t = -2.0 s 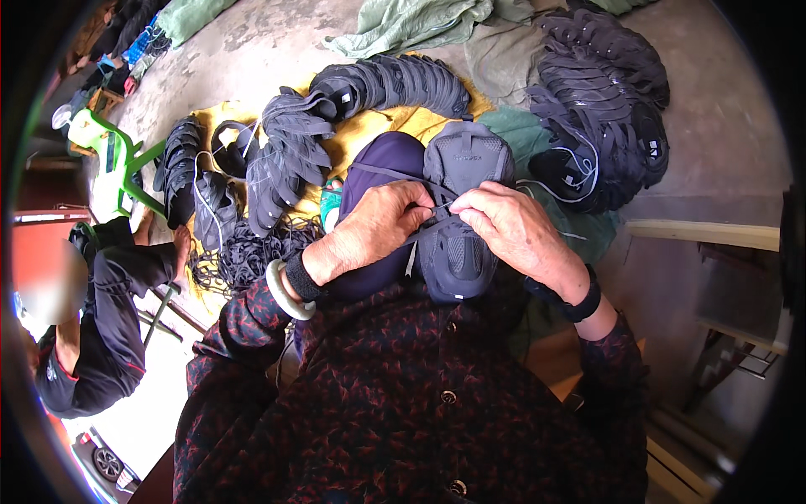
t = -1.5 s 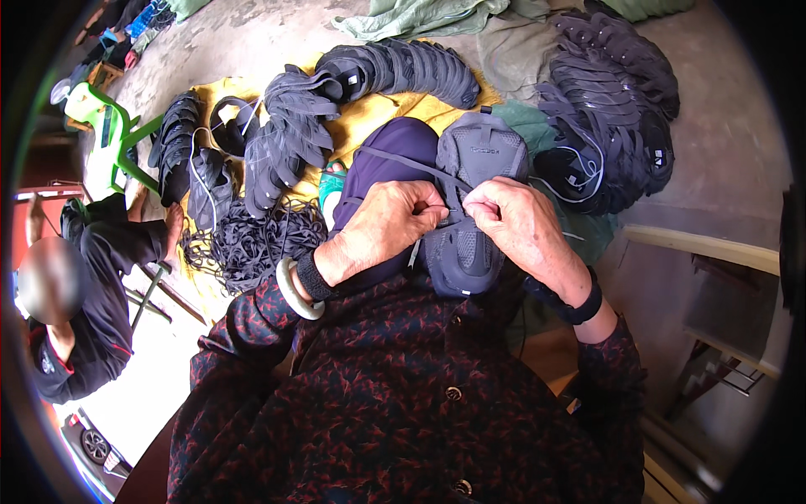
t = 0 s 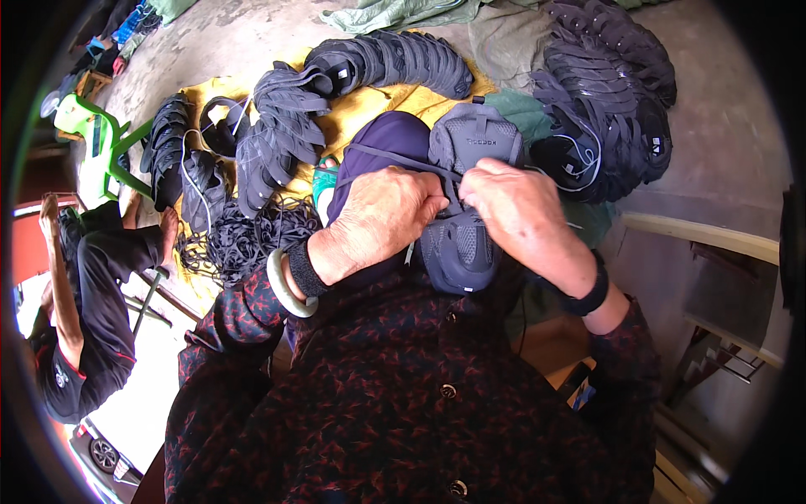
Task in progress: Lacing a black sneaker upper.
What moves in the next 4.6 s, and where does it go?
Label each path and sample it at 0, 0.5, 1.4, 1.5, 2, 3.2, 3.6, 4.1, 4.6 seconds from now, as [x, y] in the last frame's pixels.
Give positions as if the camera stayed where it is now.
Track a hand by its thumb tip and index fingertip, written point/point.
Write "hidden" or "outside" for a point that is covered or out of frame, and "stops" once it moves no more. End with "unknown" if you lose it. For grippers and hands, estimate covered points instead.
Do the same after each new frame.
black sneaker upper: [461, 208] [470, 201] [471, 199] [472, 200] [469, 194] [469, 194] [469, 194] [469, 194] [475, 198]
black shoelace: [453, 195] [471, 201] [470, 201] [471, 202] [469, 205] [433, 220] [466, 198] [467, 200] [474, 205]
left hand: [440, 205]/[426, 202] [421, 212]/[420, 197] [430, 222]/[423, 208] [428, 221]/[423, 210] [412, 214]/[408, 202] [405, 187]/[413, 158] [409, 187]/[404, 169] [323, 198]/[329, 189] [460, 181]/[470, 170]
right hand: [476, 194]/[476, 193] [630, 114]/[617, 112] [602, 89]/[590, 74] [605, 93]/[589, 78] [637, 88]/[625, 79] [751, 176]/[749, 166] [635, 153]/[631, 139] [524, 183]/[520, 180] [514, 206]/[521, 210]

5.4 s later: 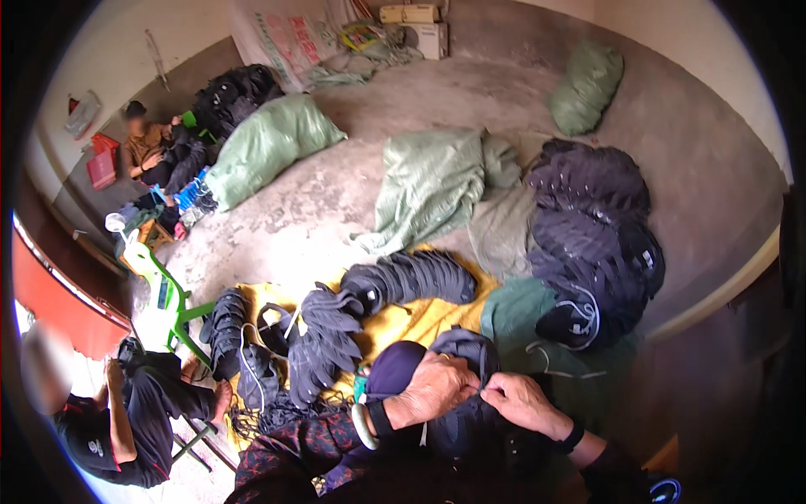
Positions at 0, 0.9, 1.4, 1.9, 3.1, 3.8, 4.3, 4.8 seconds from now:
black shoelace: [482, 393] [449, 386] [453, 385] [457, 391] [458, 391] [457, 387] [456, 391] [452, 384]
left hand: [468, 392]/[472, 387] [293, 332]/[289, 326] [321, 355]/[323, 351] [422, 379]/[421, 369] [375, 369]/[373, 374] [304, 323]/[303, 328] [390, 367]/[391, 359] [411, 388]/[407, 391]
right hand: [482, 395]/[491, 394] [482, 395]/[486, 394] [496, 382]/[493, 384] [494, 397]/[495, 394] [498, 374]/[492, 368] [479, 388]/[478, 378] [479, 384]/[480, 376] [472, 377]/[470, 373]

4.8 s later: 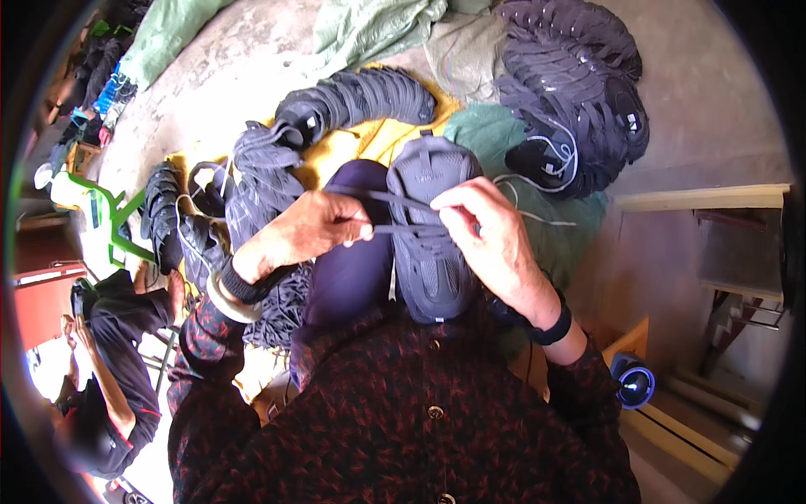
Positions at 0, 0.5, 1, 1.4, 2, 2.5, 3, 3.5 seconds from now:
black shoelace: [419, 224] [360, 244] [354, 252] [389, 219] [411, 212] [400, 210] [404, 217] [413, 218]
left hand: [367, 233]/[362, 237] [352, 276]/[347, 270] [349, 294]/[346, 281] [326, 298]/[324, 286] [308, 284]/[312, 275] [281, 293]/[286, 285] [275, 296]/[276, 288] [290, 286]/[288, 279]
right hand: [449, 213]/[446, 208] [371, 250]/[339, 223] [360, 258]/[356, 250] [415, 219]/[419, 218] [499, 188]/[497, 192] [489, 185]/[491, 178] [485, 190]/[486, 181] [456, 208]/[457, 201]

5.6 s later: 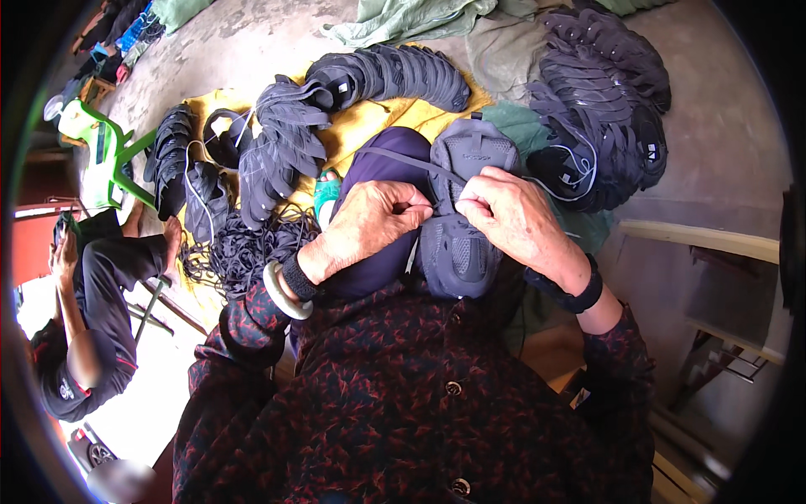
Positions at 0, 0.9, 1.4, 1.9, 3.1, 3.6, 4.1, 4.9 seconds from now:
black shoelace: [447, 208] [451, 203] [450, 201] [473, 211] [468, 203] [451, 217] [434, 228] [464, 205]
left hand: [424, 216]/[423, 212] [439, 208]/[436, 209] [436, 206]/[428, 202] [424, 212]/[424, 200] [425, 204]/[424, 195] [413, 236]/[412, 218] [435, 209]/[448, 183] [330, 187]/[332, 183]
right hand: [469, 204]/[476, 204] [465, 201]/[466, 196] [474, 197]/[476, 194] [563, 139]/[546, 134] [625, 120]/[615, 112] [713, 168]/[709, 161] [746, 194]/[742, 187] [517, 192]/[512, 191]

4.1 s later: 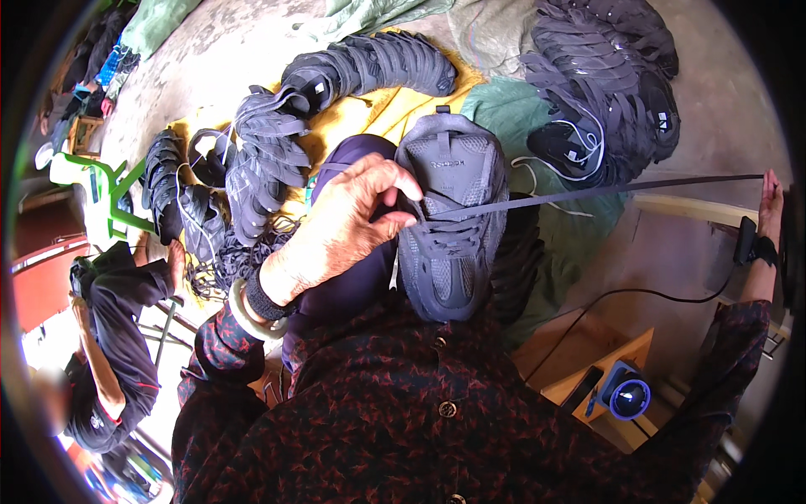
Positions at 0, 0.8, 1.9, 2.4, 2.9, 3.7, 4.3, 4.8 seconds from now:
black sneaker upper: [450, 214] [452, 222] [460, 226] [460, 228] [456, 226] stops
black shoelace: [448, 219] [448, 215] [466, 225] [468, 225] [451, 223] stops
left hand: [410, 226]/[419, 198] [304, 207]/[307, 201] [458, 200]/[469, 192] [463, 211]/[466, 207] [407, 176]/[410, 180] [421, 200]/[423, 184] [433, 209]/[430, 188] [439, 209]/[438, 191]
right hand: [776, 182]/[772, 173] [509, 198]/[504, 195] [493, 222]/[505, 223] [494, 220]/[504, 205] [485, 196]/[487, 176] [487, 210]/[488, 207] stops

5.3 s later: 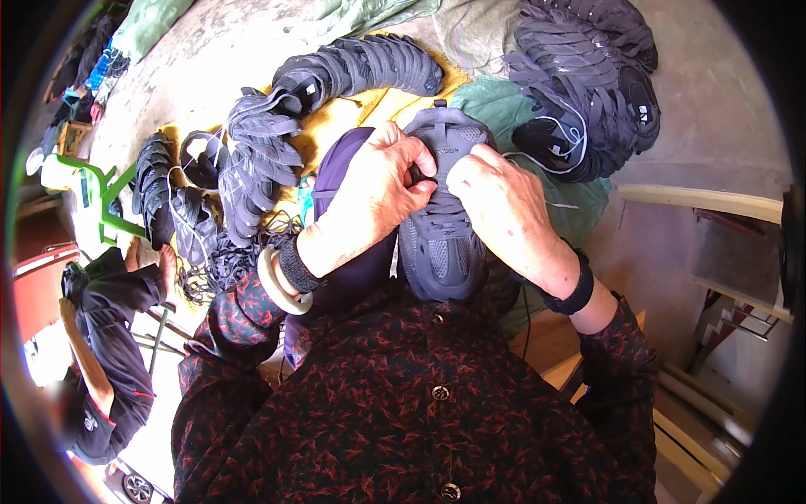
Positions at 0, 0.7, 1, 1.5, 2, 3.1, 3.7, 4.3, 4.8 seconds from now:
black shoelace: [442, 205] [445, 199] [445, 196] [442, 195] [445, 195] [437, 197] [431, 195] [432, 193] [365, 216]
left hand: [429, 190]/[429, 174] [417, 175]/[420, 167] [236, 137]/[230, 130] [302, 173]/[305, 156] [393, 183]/[396, 165] [257, 165]/[257, 165] [289, 144]/[293, 136] [370, 200]/[363, 202] [310, 235]/[305, 241]
right hand: [464, 186]/[467, 186] [462, 169]/[469, 161] [476, 160]/[484, 164] [480, 203]/[483, 196] [493, 199]/[497, 185] [471, 204]/[468, 184] [470, 187]/[460, 179] [483, 182]/[475, 169] [373, 181]/[354, 164]

